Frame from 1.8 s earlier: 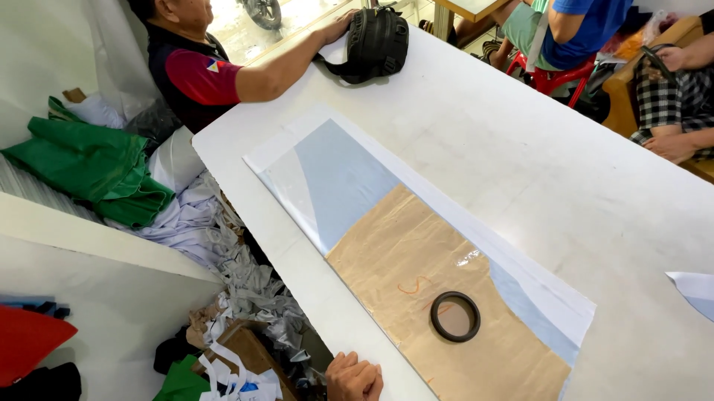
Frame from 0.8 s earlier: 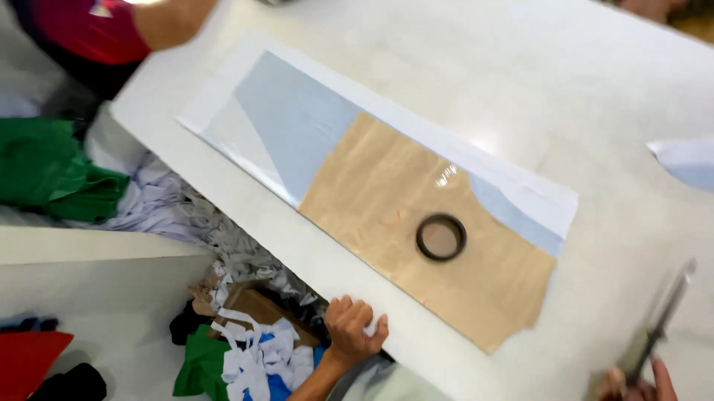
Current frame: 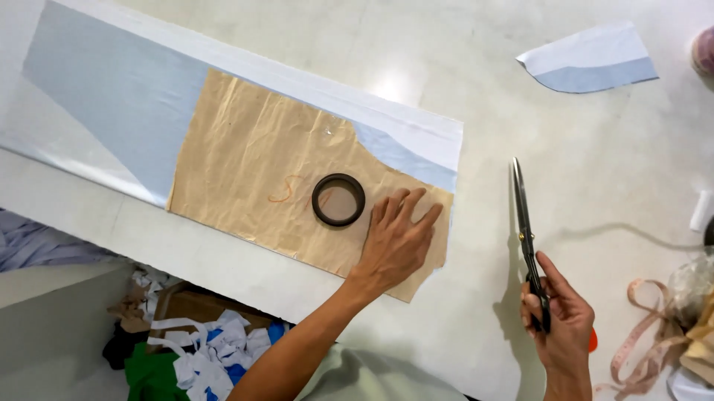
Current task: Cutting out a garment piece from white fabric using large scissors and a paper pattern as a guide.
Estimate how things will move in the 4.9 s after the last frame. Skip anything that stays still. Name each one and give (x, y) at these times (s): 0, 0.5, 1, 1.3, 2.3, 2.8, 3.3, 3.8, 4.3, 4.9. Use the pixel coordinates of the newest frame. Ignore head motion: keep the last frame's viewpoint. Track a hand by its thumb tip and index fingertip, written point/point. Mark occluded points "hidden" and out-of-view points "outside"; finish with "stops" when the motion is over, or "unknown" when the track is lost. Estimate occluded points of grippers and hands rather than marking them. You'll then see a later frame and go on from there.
large black scissors: (527, 243) (537, 256) (543, 253) (541, 255) (535, 234) (531, 233) (530, 235) (523, 232) (514, 234) (499, 228)
left hand: (424, 226)/(436, 210) (439, 236)/(442, 212) (440, 234)/(443, 209) (436, 236)/(440, 209) (435, 231)/(439, 209) stops
right hand: (526, 295)/(541, 254) (545, 314)/(553, 262) (572, 306)/(564, 265) (578, 301)/(559, 260) (580, 272)/(550, 235) (577, 274)/(548, 232) (572, 276)/(545, 233) (569, 277)/(539, 231) (559, 277)/(530, 232) (537, 271)/(514, 227)

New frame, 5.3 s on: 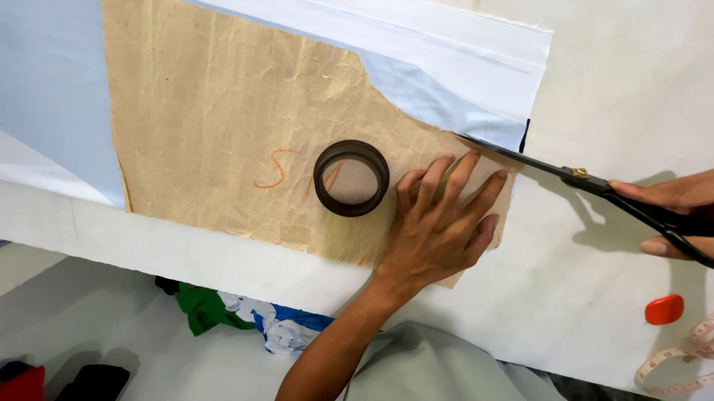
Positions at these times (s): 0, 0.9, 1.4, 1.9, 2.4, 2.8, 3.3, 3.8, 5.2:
large black scissors: (585, 182) (559, 171) (546, 170) (540, 163) (525, 170) (517, 177) (510, 180) (495, 181) (464, 172)
left hand: (489, 208)/(499, 176) (486, 208)/(497, 178) (486, 229)/(489, 188) (380, 117)/(365, 91) (380, 118)/(369, 85) (368, 105)/(355, 89) (378, 104)/(346, 85) (380, 102)/(346, 81) (354, 90)/(344, 78)
right hand: (642, 245)/(614, 182) (606, 236)/(588, 171) (594, 234)/(571, 168) (582, 231)/(559, 162) (560, 241)/(545, 172) (549, 248)/(538, 178) (541, 255)/(532, 181) (518, 256)/(516, 191) (469, 247)/(482, 181)

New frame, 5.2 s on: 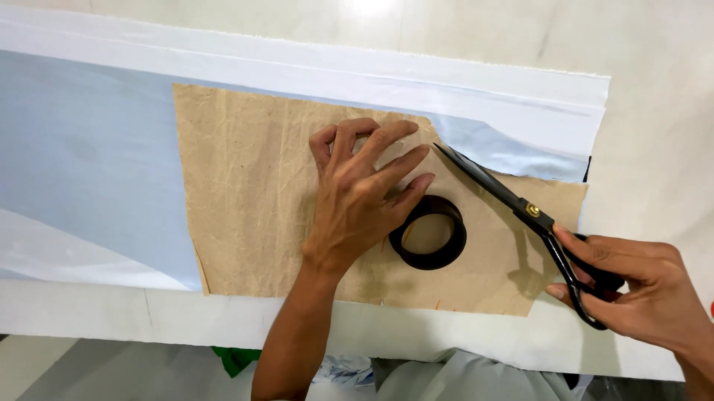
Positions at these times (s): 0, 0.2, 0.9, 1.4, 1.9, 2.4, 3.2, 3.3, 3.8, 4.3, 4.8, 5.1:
large black scissors: (532, 217) (525, 215) (502, 221) (489, 214) (480, 205) (469, 196) (466, 173) (467, 163) (656, 235) (676, 248) (503, 367) (396, 395)
white and pale blue fabric offcut: hidden hidden hidden hidden hidden hidden (545, 118) (545, 118) (555, 115) outside hidden hidden
left hand: (429, 164)/(424, 158) (430, 165)/(423, 158) (431, 165)/(426, 155) (435, 163)/(428, 153) (433, 156)/(432, 154) (427, 154)/(433, 153) (441, 159)/(439, 153) (445, 158)/(443, 155) (578, 115)/(571, 17) outside (355, 327)/(358, 309) (276, 320)/(284, 310)
right hand: (552, 291)/(556, 227) (547, 286)/(549, 232) (512, 294)/(524, 239) (509, 287)/(510, 238) (485, 280)/(495, 227) (465, 275)/(487, 218) (471, 249)/(483, 195) (469, 235)/(481, 182) (640, 274)/(645, 280) (604, 201)/(553, 247) outside/(518, 372) outside/(417, 390)

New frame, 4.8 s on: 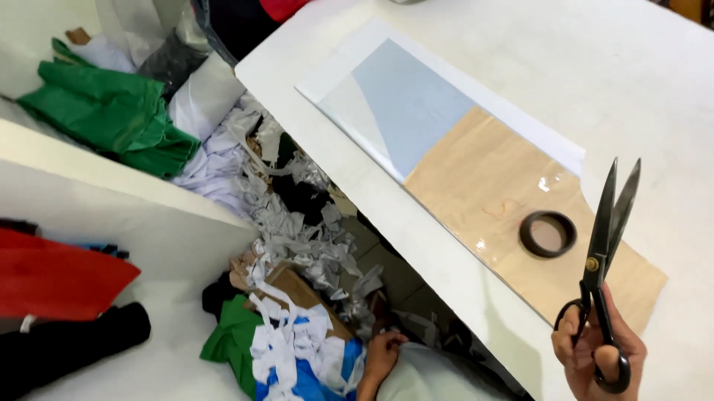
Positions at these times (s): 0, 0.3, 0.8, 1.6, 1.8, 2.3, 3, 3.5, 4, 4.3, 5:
large black scissors: (595, 271) (523, 247) (631, 321) (650, 254) (646, 258) (651, 246) (648, 235) (646, 237) (642, 242) (635, 238) (624, 220)
left hand: (392, 351)/(405, 339) (349, 291)/(360, 289) (297, 164)/(307, 165) (333, 145)/(309, 143) (335, 143)/(312, 142) (336, 144)/(315, 137) (337, 145)/(314, 135) (335, 148)/(311, 138) (328, 153)/(300, 148) stops
right hand: (578, 351)/(601, 285) (506, 300)/(529, 263) (605, 357)/(651, 333) (683, 287)/(661, 263) (675, 293)/(657, 269) (693, 284)/(667, 250) (693, 276)/(667, 241) (683, 280)/(662, 242) (680, 287)/(659, 247) (672, 282)/(652, 241) (659, 261)/(642, 226)

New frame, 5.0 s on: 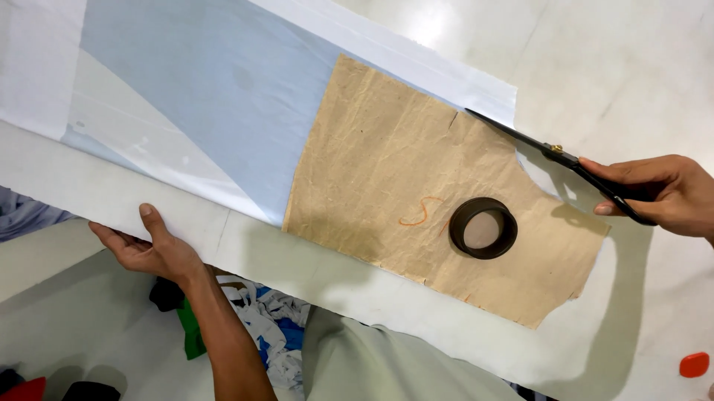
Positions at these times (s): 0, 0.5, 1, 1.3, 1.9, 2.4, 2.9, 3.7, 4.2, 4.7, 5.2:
large black scissors: (561, 157) (546, 147) (534, 138) (521, 131) (499, 118) (487, 111) (467, 99) (432, 79) (405, 70) (378, 59) (361, 52)
left hand: (142, 207)/(89, 221) (142, 206)/(88, 220) (142, 203)/(90, 213) (143, 204)/(90, 219) (140, 202)/(87, 218) (138, 203)/(86, 218) (136, 203)/(84, 218) (130, 202)/(79, 215) stops
right hand: (601, 214)/(582, 163) (589, 202)/(569, 153) (573, 193)/(555, 143) (560, 187)/(541, 136) (540, 171)/(520, 124) (523, 166)/(507, 119) (505, 151)/(489, 107) (470, 129)/(451, 88) (443, 120)/(426, 79) (413, 111)/(400, 69) (399, 105)/(383, 64)

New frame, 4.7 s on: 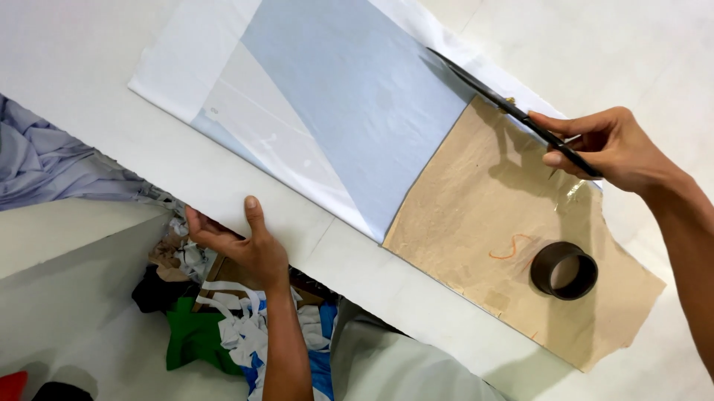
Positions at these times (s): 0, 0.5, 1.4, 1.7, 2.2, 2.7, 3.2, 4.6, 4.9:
large black scissors: (513, 110) (502, 102) (474, 81) (465, 69) (450, 58) (435, 48) (424, 38) (399, 22) (393, 12)
right hand: (542, 161)/(529, 122) (532, 154)/(517, 115) (505, 136)/(489, 92) (496, 122)/(480, 83) (482, 113)/(466, 74) (467, 101)/(451, 62) (457, 94)/(442, 55) (428, 71)/(413, 33) (418, 59)/(404, 22)

